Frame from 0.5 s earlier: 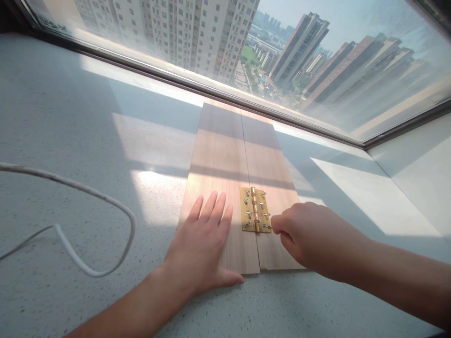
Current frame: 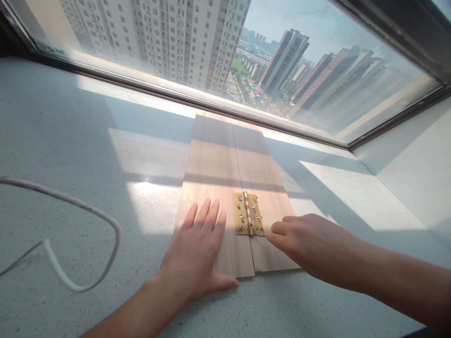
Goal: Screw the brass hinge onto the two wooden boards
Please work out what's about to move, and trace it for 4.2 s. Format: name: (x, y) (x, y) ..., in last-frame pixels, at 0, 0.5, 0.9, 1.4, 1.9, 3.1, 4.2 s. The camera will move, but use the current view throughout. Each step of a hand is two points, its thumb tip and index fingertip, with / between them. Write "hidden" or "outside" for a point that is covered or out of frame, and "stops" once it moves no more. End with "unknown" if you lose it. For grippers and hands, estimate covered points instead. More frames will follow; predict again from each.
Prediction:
black-handled screwdriver: (267, 232) (290, 231) (286, 229) (274, 227) hidden (287, 223) (314, 274)
left hand: (239, 286)/(226, 212) (239, 286)/(227, 213) (241, 290)/(228, 213) (181, 182)/(169, 207) (160, 163)/(190, 172) (250, 240)/(255, 210) (338, 264)/(301, 275)
right hand: (297, 243)/(291, 254) (286, 232)/(296, 240) (284, 229)/(289, 237) (288, 229)/(290, 238) (305, 237)/(293, 246) (265, 215)/(263, 189) (327, 191)/(311, 196)

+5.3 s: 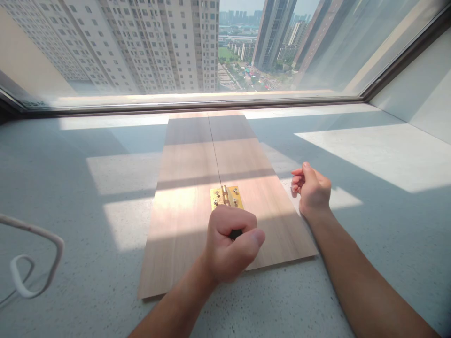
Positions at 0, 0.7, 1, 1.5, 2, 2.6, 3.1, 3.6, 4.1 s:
black-handled screwdriver: (235, 234) (244, 234) (248, 234) hidden hidden hidden (244, 247) hidden hidden
left hand: (265, 232)/(234, 247) (259, 207)/(254, 243) (279, 225)/(251, 249) (251, 215)/(222, 235) (237, 221)/(256, 230) (259, 213)/(235, 238) (263, 222)/(249, 256) (262, 214)/(235, 232) (256, 217)/(269, 239)
right hand: (305, 163)/(295, 174) (305, 163)/(296, 173) (303, 164)/(294, 174) (302, 164)/(293, 174) (298, 165)/(292, 174) stops

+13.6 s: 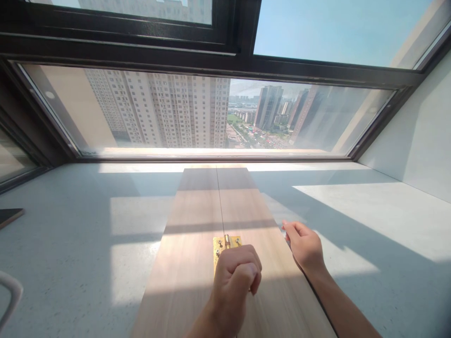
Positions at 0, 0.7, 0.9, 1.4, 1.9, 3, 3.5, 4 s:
left hand: (254, 267)/(249, 291) (258, 264)/(237, 289) (253, 282)/(244, 303) (245, 258)/(249, 290) (253, 270)/(254, 285) (249, 249)/(239, 288) (246, 250)/(223, 279) (162, 245)/(155, 245)

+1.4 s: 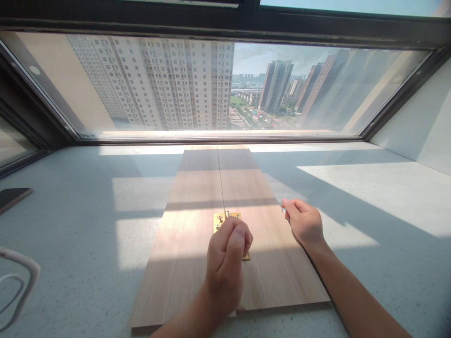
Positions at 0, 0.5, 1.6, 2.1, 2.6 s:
left hand: (244, 228)/(248, 257) (252, 239)/(253, 253) (248, 219)/(237, 255) (245, 220)/(221, 248) (163, 218)/(157, 219)
right hand: (284, 200)/(285, 214) (284, 199)/(284, 212) (283, 199)/(281, 210) (283, 200)/(283, 212) (286, 199)/(283, 205)

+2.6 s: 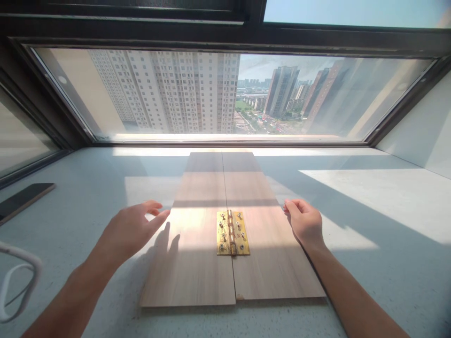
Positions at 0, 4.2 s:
wooden boards joined by a brass hinge: (228, 215) (301, 207)
left hand: (172, 212)/(166, 214) (294, 287)/(275, 246)
right hand: (287, 201)/(284, 206) (366, 213)/(345, 201)

